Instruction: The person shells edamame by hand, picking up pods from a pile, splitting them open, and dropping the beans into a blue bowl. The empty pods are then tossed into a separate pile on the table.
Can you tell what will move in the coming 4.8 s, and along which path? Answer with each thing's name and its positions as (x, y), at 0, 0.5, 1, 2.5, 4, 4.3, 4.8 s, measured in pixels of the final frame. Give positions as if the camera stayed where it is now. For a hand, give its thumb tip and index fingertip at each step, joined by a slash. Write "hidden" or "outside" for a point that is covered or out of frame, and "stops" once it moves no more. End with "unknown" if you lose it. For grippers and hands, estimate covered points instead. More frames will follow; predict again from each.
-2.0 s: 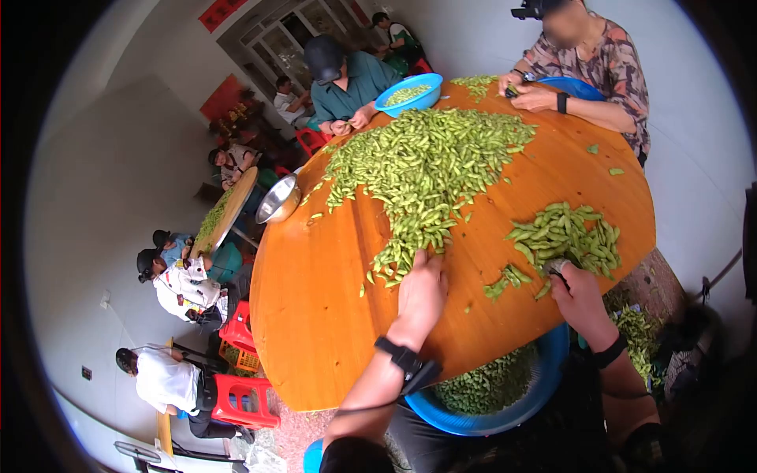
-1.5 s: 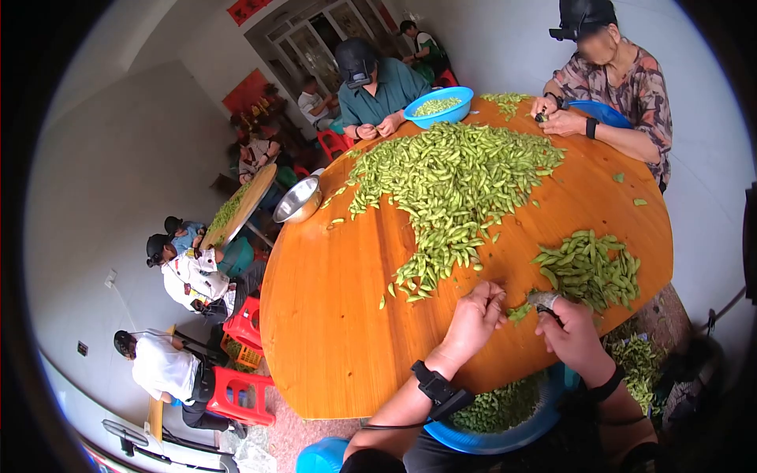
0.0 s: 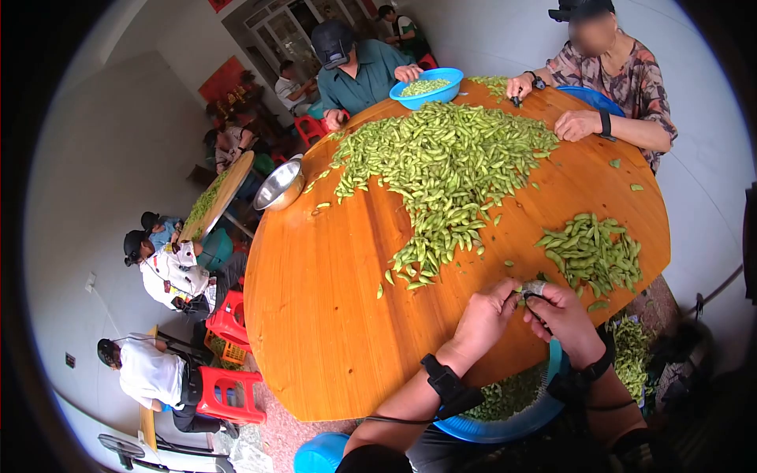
small black shelling tool with teal handle: (535, 307) (539, 307) (539, 309) (552, 284) (544, 290) (539, 299) (542, 293)
green edamame pod: (519, 293) (522, 297) (522, 299) (531, 279) (524, 303) stops
left hand: (516, 297)/(522, 284) (519, 296)/(525, 287) (520, 298)/(525, 290) (505, 282)/(511, 271) (519, 309)/(520, 274) (522, 317)/(521, 273) (527, 307)/(522, 271)
right hand: (531, 299)/(523, 303) (533, 296)/(526, 298) (534, 299)/(527, 304) (545, 286)/(538, 282) (534, 300)/(539, 301) (528, 309)/(533, 310) (531, 300)/(535, 305)

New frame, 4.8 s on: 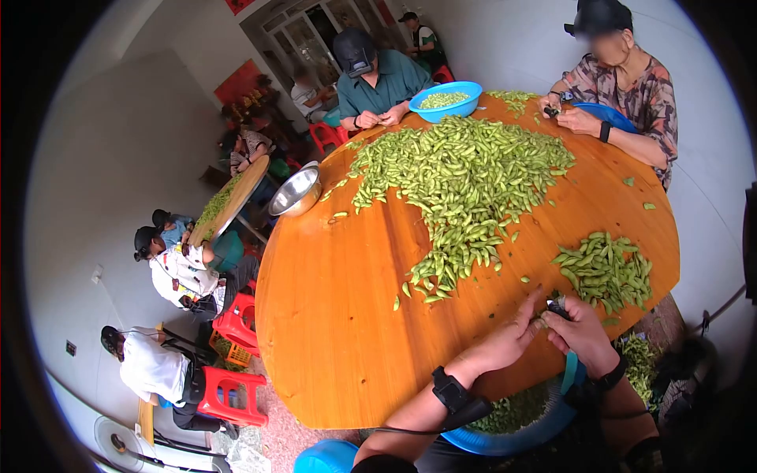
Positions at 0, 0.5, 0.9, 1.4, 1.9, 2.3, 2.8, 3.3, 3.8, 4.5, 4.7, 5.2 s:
small black shelling tool with teal handle: (557, 310) (560, 313) (560, 310) (571, 312) (580, 312) (569, 323) (563, 326) (605, 293) (621, 282) (611, 298) stops
green edamame pod: (538, 322) (542, 325) (545, 318) (553, 327) (558, 326) (555, 328) (546, 327) (590, 295) hidden hidden hidden hidden
left hand: (542, 323)/(538, 288) (543, 322)/(543, 318) (544, 316)/(539, 320) (546, 325)/(546, 323) (545, 326)/(547, 323) (548, 317)/(551, 309) (541, 324)/(548, 314) (526, 340)/(534, 332) (519, 322)/(518, 312) (487, 334)/(485, 331) (514, 337)/(512, 333) (550, 380)/(554, 375)
right hand: (547, 316)/(550, 322) (551, 322)/(552, 325) (550, 320)/(554, 322) (563, 328)/(567, 333) (569, 323)/(574, 327) (559, 333)/(565, 326) (555, 330)/(567, 326) (589, 297)/(594, 304) (617, 286)/(623, 286) (610, 303)/(614, 301) stops

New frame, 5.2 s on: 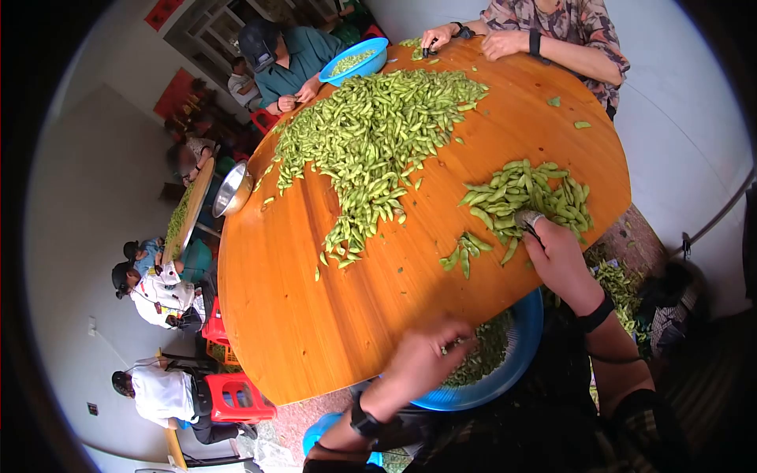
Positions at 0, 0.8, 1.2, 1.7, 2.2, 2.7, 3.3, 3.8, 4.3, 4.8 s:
small black shelling tool with teal handle: (531, 231) (537, 231) (535, 231) (456, 265) (452, 273) (451, 267) (450, 266) (449, 266) (448, 267) (447, 272)
green edamame pod: hidden hidden hidden (433, 256) (432, 263) (432, 262) (430, 258) (430, 261) (429, 262) (430, 271)
left hand: (461, 336)/(463, 330) (446, 320)/(442, 312) (390, 212)/(380, 215) (435, 267)/(435, 251) (436, 274)/(435, 264) (431, 269)/(434, 260) (432, 272)/(435, 252) (427, 269)/(433, 251) (428, 266)/(436, 251) (424, 268)/(432, 259)
right hand: (528, 237)/(536, 234) (529, 236)/(533, 232) (534, 239)/(538, 236) (454, 271)/(451, 280) (447, 280)/(440, 285) (445, 275)/(437, 274) (444, 275)/(435, 268) (444, 273)/(435, 265) (442, 274)/(437, 271) (442, 279)/(434, 273)

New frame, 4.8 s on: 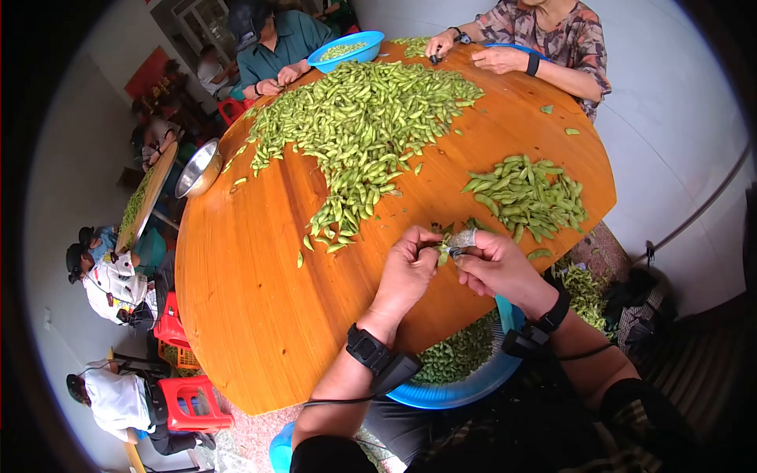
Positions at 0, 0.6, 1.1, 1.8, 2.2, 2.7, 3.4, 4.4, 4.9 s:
small black shelling tool with teal handle: (465, 252) (481, 247) (473, 249) (468, 258) (470, 255) (477, 258) (474, 264) (468, 262) (535, 217)
green edamame pod: (442, 253) (453, 244) (448, 237) (448, 243) (448, 242) (445, 240) (439, 243) (421, 241) (445, 230)
left hand: (434, 251)/(443, 241) (444, 251)/(447, 235) (447, 250)/(446, 238) (448, 254)/(443, 253) (449, 254)/(447, 252) (446, 252)/(448, 247) (432, 244)/(438, 239) (437, 251)/(446, 241) (426, 288)/(423, 283)
right hand: (459, 260)/(450, 254) (476, 254)/(468, 250) (471, 255)/(464, 260) (467, 268)/(462, 274) (470, 261)/(463, 266) (463, 254)/(457, 259) (458, 253)/(453, 255) (457, 265)/(446, 252) (529, 217)/(520, 215)

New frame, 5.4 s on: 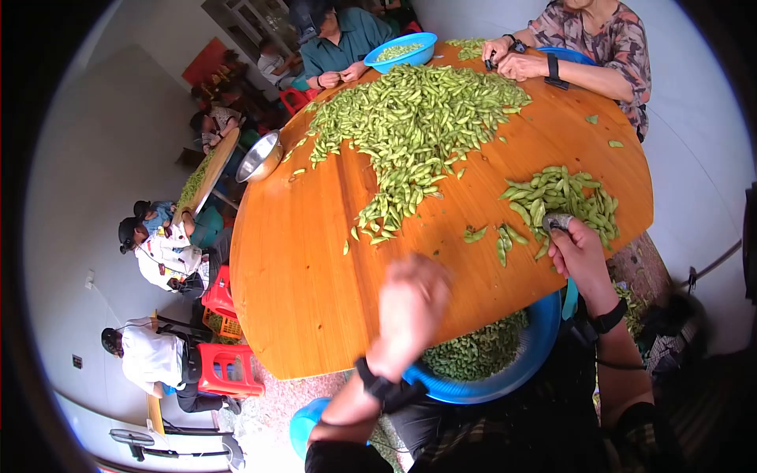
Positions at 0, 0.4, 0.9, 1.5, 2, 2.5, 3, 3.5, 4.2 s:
small black shelling tool with teal handle: (559, 233) (555, 235) (475, 248) (469, 250) (479, 253) (480, 261) (496, 257) (514, 250) (542, 247)
green edamame pod: hidden hidden (445, 239) (447, 244) (452, 246) (448, 246) (463, 229) (482, 213) hidden
left hand: (441, 279)/(440, 275) (397, 222)/(388, 218) (445, 248)/(450, 232) (452, 254)/(453, 242) (447, 249)/(452, 229) (438, 250)/(452, 237) (459, 258)/(463, 247) (454, 251)/(458, 233) (479, 237)/(477, 231)
right hand: (557, 232)/(552, 238) (553, 240)/(542, 233) (468, 254)/(460, 254) (463, 256)/(458, 260) (470, 251)/(463, 252) (469, 250)/(459, 250) (479, 235)/(469, 231) (500, 221)/(490, 216) (537, 253)/(525, 242)

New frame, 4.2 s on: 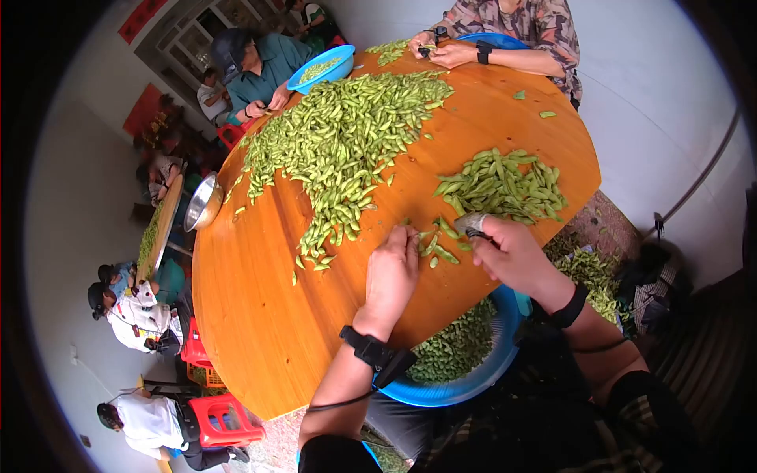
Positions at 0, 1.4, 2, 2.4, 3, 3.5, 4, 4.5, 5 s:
small black shelling tool with teal handle: (481, 236) (484, 231) (442, 255) (433, 256) (439, 252) (439, 254) (430, 250) (519, 228) (518, 226)
green edamame pod: hidden (404, 221) (417, 251) (411, 253) (412, 256) (411, 253) (408, 247) (491, 200) hidden
left hand: (416, 240)/(413, 235) (401, 231)/(394, 221) (415, 266)/(418, 241) (417, 266)/(416, 240) (405, 257)/(416, 248) (404, 262)/(415, 253) (403, 262)/(413, 253) (387, 286)/(384, 277) (440, 295)/(418, 289)
right hand: (477, 244)/(463, 235) (479, 238)/(472, 235) (436, 261)/(434, 268) (426, 267)/(422, 271) (431, 260)/(422, 258) (426, 260)/(413, 255) (421, 253)/(410, 248) (507, 200)/(500, 202) (505, 204)/(504, 212)

